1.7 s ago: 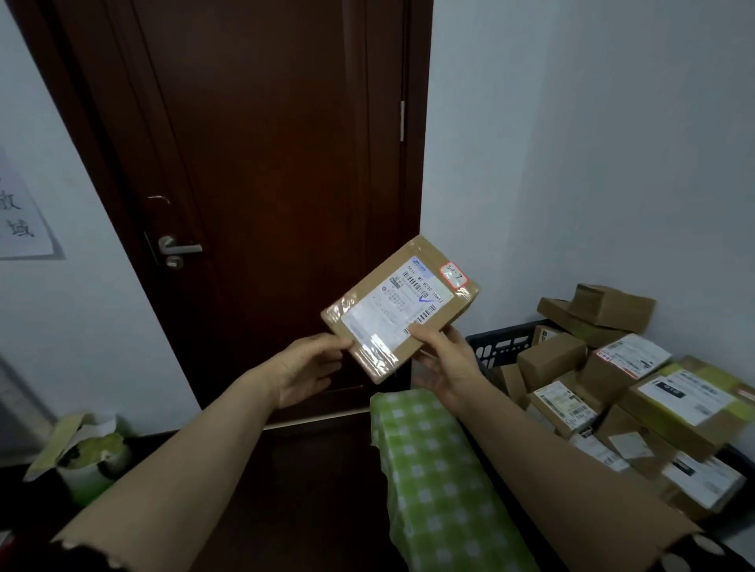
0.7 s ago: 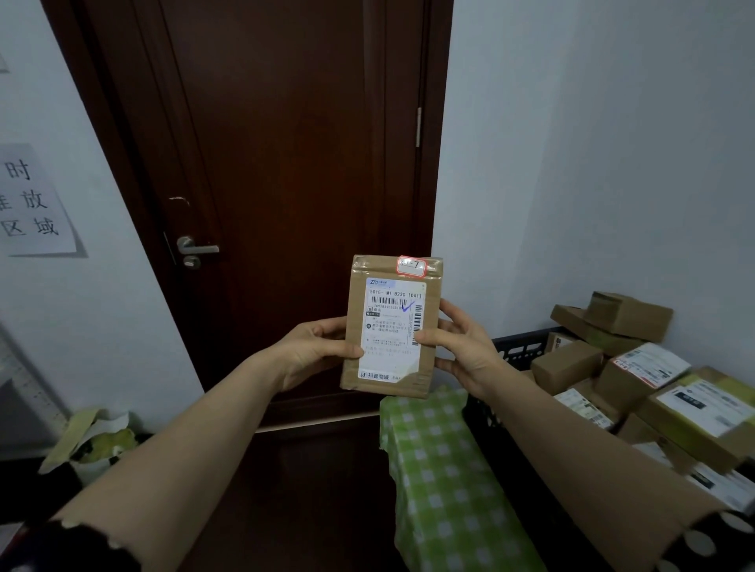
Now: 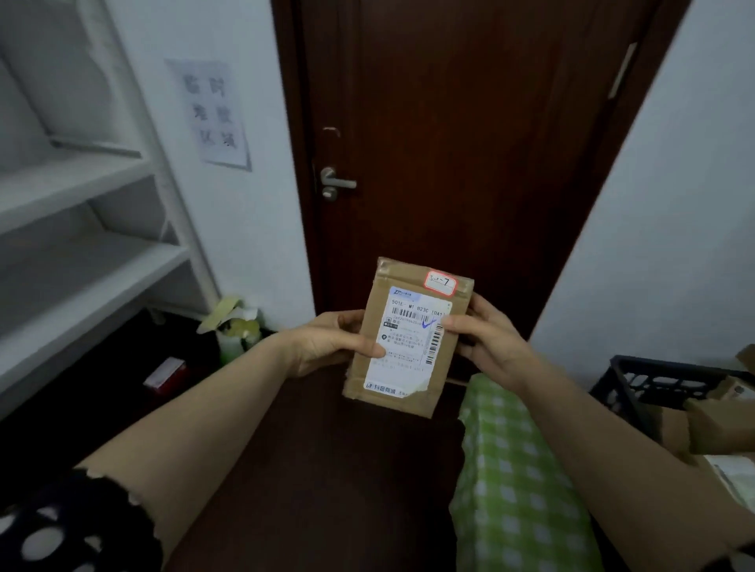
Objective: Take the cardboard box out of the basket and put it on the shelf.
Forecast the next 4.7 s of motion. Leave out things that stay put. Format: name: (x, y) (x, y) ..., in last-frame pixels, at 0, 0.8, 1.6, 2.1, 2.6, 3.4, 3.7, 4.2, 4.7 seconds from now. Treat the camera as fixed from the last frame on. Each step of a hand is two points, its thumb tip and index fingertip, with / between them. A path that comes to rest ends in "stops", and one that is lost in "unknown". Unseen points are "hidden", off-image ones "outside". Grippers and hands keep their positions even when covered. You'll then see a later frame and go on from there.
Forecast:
brown box with blue-ticked label: (408, 337) outside outside outside outside outside outside outside outside
left hand: (382, 358)/(388, 326) outside outside outside outside outside outside outside outside
right hand: (435, 330)/(442, 292) outside outside outside outside outside outside outside outside

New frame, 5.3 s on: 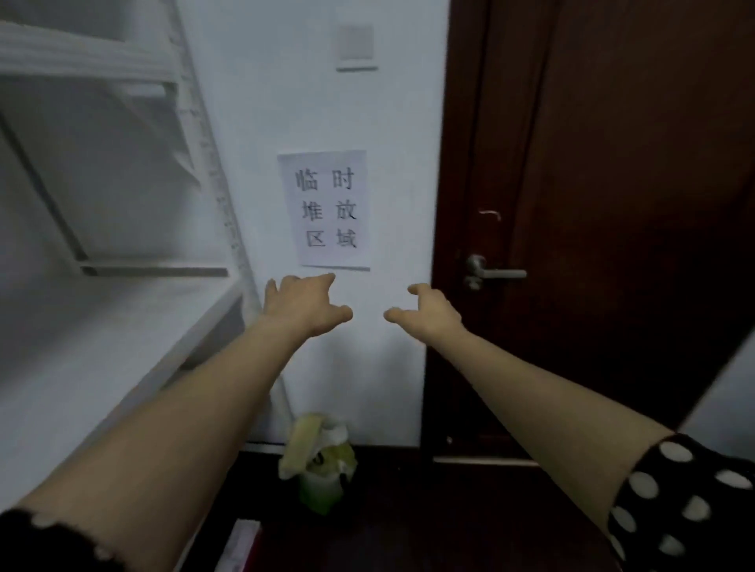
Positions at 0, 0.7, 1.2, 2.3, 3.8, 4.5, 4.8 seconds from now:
left hand: (346, 308)/(330, 275) outside outside outside outside outside unknown
right hand: (384, 307)/(411, 283) outside unknown

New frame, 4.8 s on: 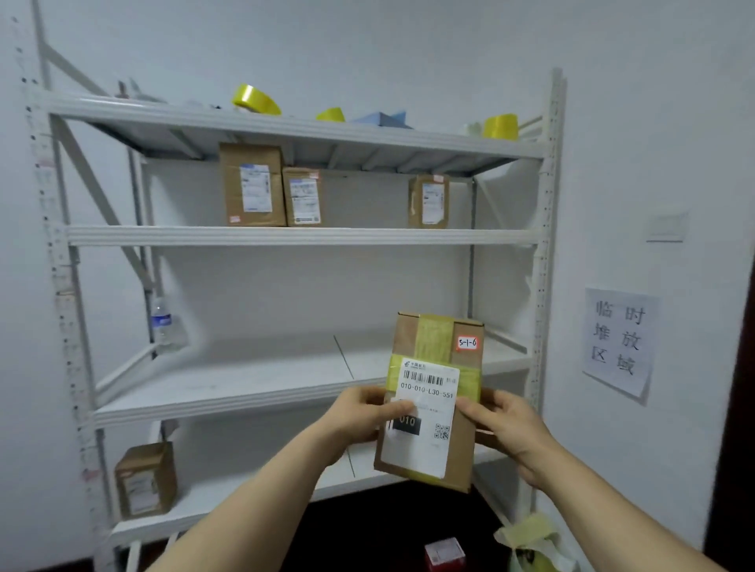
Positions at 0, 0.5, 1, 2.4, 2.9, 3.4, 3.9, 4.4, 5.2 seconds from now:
box with yellow tape: (431, 400) (363, 291) (371, 218) (395, 199) stops
left hand: (412, 406)/(410, 406) (347, 297)/(348, 294) (357, 240)/(355, 223) (390, 221)/(388, 213) (392, 221)/(389, 213) (391, 217)/(373, 199) (431, 272)/(428, 246) (582, 402)/(590, 380) unknown
right hand: (456, 403)/(456, 395) (379, 311)/(382, 300) (378, 235)/(382, 229) (406, 215)/(404, 221) (403, 220)/(403, 227) (406, 221)/(407, 221) (444, 267)/(463, 258) (624, 422)/(685, 433) unknown

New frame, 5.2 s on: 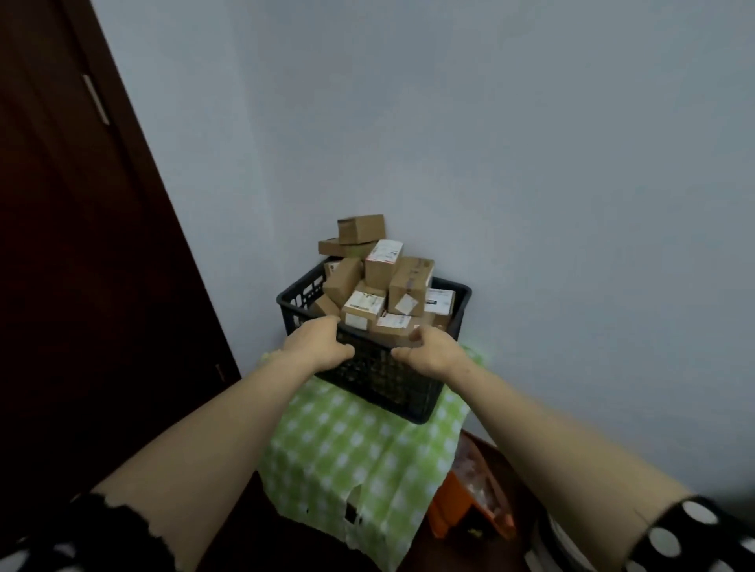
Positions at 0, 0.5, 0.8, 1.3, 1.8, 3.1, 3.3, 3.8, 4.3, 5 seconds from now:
tall narrow brown box: (410, 285) (410, 285) (413, 277) (435, 265) (370, 237) (214, 251) (200, 256) outside hidden hidden
left hand: (353, 349)/(345, 333) (404, 291)/(395, 294) (411, 288)/(397, 286) (447, 260)/(423, 290) (368, 252)/(371, 258) (240, 277)/(199, 263) (221, 283)/(180, 269) outside unknown
right hand: (391, 348)/(408, 342) (437, 289)/(436, 292) (429, 279)/(426, 288) (440, 280)/(440, 270) (402, 243)/(404, 238) (252, 266)/(212, 236) (236, 272)/(194, 243) outside unknown

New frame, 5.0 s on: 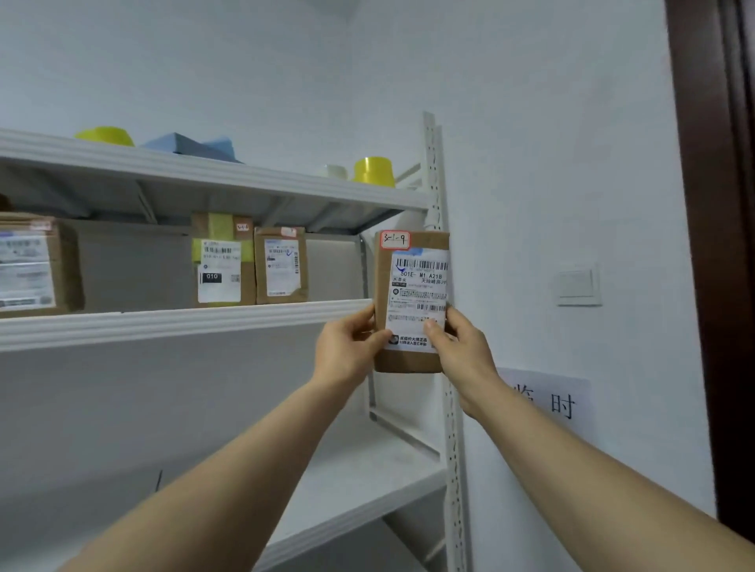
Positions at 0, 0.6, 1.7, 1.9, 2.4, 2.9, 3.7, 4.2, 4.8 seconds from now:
tall narrow brown box: (412, 301) (373, 261) stops
left hand: (389, 334)/(387, 303) (355, 284)/(354, 270) (366, 294)/(363, 292) (367, 294)/(363, 292) (366, 293)/(363, 293) (396, 315)/(397, 296) outside unknown
right hand: (426, 320)/(421, 302) (375, 278)/(379, 260) (376, 286)/(377, 281) (376, 288)/(377, 284) (376, 289)/(380, 286) (415, 313)/(429, 299) outside unknown

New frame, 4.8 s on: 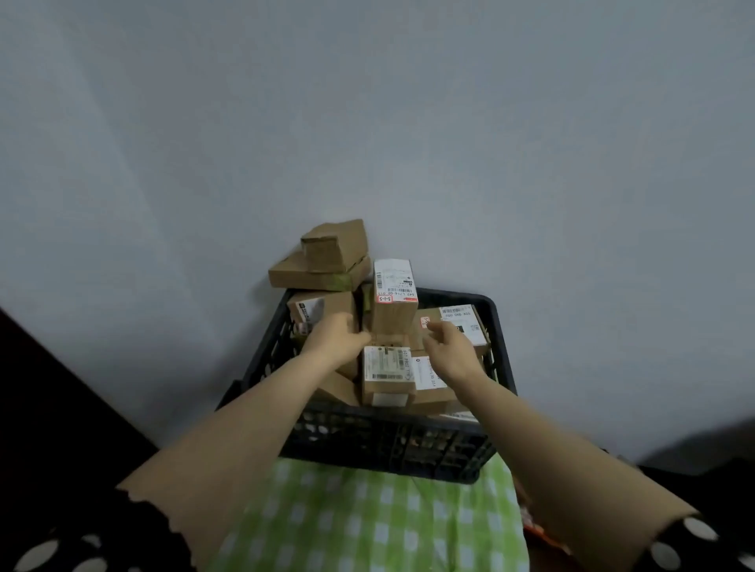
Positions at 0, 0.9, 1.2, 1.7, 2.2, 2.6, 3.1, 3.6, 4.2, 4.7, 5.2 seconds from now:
small box with red-topped label: (394, 297) (372, 259) (296, 336) outside outside hidden hidden hidden hidden hidden hidden
left hand: (368, 335)/(357, 327) (361, 264)/(349, 251) (261, 325)/(288, 282) (5, 464)/outside outside unknown
right hand: (425, 334)/(429, 325) (404, 271)/(399, 263) (325, 324)/(273, 256) (48, 437)/(34, 319) outside unknown

